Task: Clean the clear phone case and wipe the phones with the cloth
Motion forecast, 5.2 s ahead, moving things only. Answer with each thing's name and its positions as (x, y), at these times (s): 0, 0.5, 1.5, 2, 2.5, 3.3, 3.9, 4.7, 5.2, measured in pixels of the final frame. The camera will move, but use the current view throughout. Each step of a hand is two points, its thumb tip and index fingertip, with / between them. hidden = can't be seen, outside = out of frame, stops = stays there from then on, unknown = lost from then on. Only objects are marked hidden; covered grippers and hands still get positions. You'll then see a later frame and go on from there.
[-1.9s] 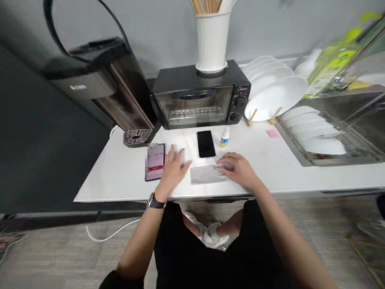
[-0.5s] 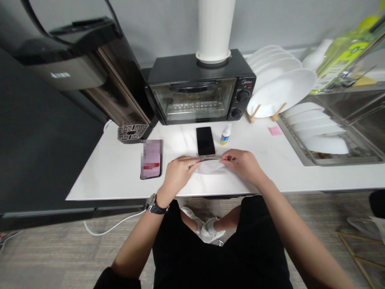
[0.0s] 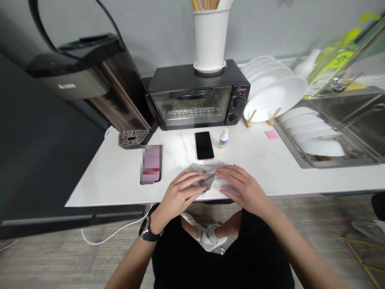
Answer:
small white spray bottle: (224, 140) (224, 140) (224, 140) (224, 140) (224, 140) (216, 163) (270, 169) (250, 165) (249, 170)
left hand: (201, 193)/(213, 189) (200, 211)/(206, 189) (200, 194)/(202, 172) (205, 177)/(203, 156) unknown
right hand: (228, 190)/(219, 174) (223, 207)/(214, 193) (221, 189)/(215, 165) (214, 181)/(212, 159) (221, 189)/(216, 166) (215, 169)/(213, 159) (261, 174)/(260, 174) (253, 163)/(245, 166) (246, 171)/(244, 160)

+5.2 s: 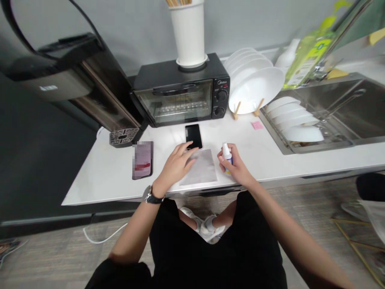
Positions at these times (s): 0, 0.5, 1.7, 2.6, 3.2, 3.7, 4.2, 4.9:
small white spray bottle: (227, 158) (207, 161) hidden (225, 127) stops
black-screen smartphone: (194, 136) (194, 136) (194, 136) (193, 136) (188, 139) (200, 165) (199, 169) (197, 170)
left hand: (195, 159)/(200, 147) (185, 179)/(176, 155) (170, 165)/(167, 152) (195, 145)/(182, 131) (189, 153)/(180, 127) (191, 178)/(198, 154) (191, 184)/(199, 160) (189, 185)/(196, 159)
right hand: (224, 159)/(223, 149) (201, 166)/(191, 155) unknown

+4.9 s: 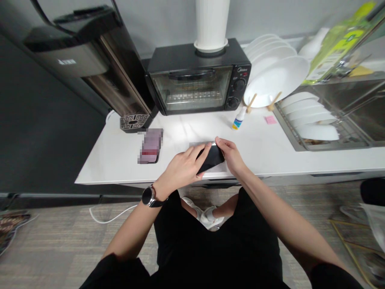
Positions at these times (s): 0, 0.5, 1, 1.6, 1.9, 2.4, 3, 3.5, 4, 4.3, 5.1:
gray cleaning cloth: (218, 169) (218, 169) (218, 169) (218, 169) (218, 169) (218, 169) (218, 169) (218, 169) (204, 156) (222, 153) (200, 156)
black-screen smartphone: (211, 158) (219, 171) (224, 179) (232, 207) (215, 188) (207, 127) (206, 126) (200, 127) stops
clear phone case: hidden hidden hidden (229, 188) (227, 169) (236, 180) (235, 171) (212, 152) (183, 161) (195, 159) (193, 162)
left hand: (204, 171)/(214, 145) (211, 184)/(223, 159) (221, 193)/(222, 167) (224, 216)/(221, 187) (220, 199)/(205, 165) (207, 138)/(209, 115) (207, 134)/(208, 120) (207, 150)/(209, 137) (182, 164)/(180, 149) (195, 160)/(193, 145) (200, 172)/(202, 162)
right hand: (221, 142)/(216, 149) (227, 154)/(224, 159) (242, 174)/(236, 174) (240, 184)/(232, 187) (232, 175)/(230, 176) (256, 171)/(254, 168) (254, 162)/(252, 159) (229, 142)/(224, 138) (221, 154)/(220, 151) (244, 146)/(241, 144) (216, 158)/(207, 148)

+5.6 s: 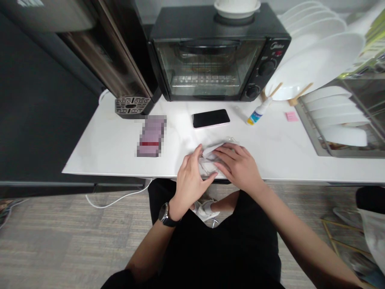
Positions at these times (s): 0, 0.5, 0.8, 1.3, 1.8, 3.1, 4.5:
gray cleaning cloth: (212, 157) (219, 154) (212, 159) (211, 159) (211, 157) (227, 152) (217, 154)
clear phone case: (215, 157) (214, 159) (225, 154) (226, 153) (226, 151) (221, 156) (231, 150)
right hand: (221, 166)/(216, 151) (226, 164)/(222, 149) (215, 183)/(208, 169) (210, 185)/(206, 167) (209, 184)/(206, 164) (235, 167)/(231, 155) (217, 182)/(211, 167)

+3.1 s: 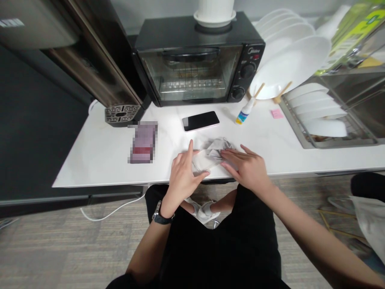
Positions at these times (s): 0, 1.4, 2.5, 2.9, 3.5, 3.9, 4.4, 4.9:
gray cleaning cloth: (215, 153) (205, 156) (206, 162) (203, 159) (201, 158) (209, 153) (214, 152) (213, 156)
clear phone case: (209, 157) (219, 151) (222, 153) (221, 153) (216, 152) (213, 156) (208, 161) (224, 152)
right hand: (224, 167)/(220, 155) (207, 182)/(202, 169) (214, 186)/(209, 168) (204, 186)/(202, 165) (203, 189)/(199, 169) (215, 171)/(212, 156) (226, 163)/(224, 155) (221, 180)/(214, 166)

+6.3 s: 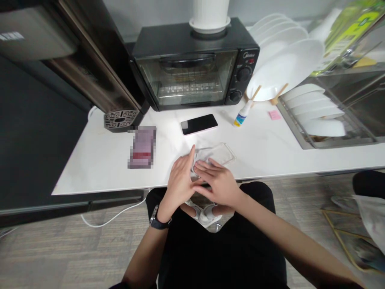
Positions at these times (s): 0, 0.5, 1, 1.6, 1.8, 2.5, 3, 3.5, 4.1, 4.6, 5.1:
gray cleaning cloth: (201, 159) (205, 158) (207, 159) (201, 162) (215, 162) (214, 156) (214, 157) (214, 156) (208, 158) (207, 157) (209, 153)
clear phone case: (218, 156) (223, 156) (226, 157) (219, 159) (216, 160) (205, 162) (204, 161) (215, 156) (228, 150) hidden hidden
right hand: (203, 186)/(201, 166) (206, 185)/(203, 165) (208, 187)/(205, 167) (202, 196)/(198, 172) (225, 182)/(218, 169) (218, 174)/(216, 158) (219, 173)/(217, 157) (222, 172)/(219, 156) (210, 180)/(209, 160) (212, 178)/(209, 158) (215, 174)/(215, 155)

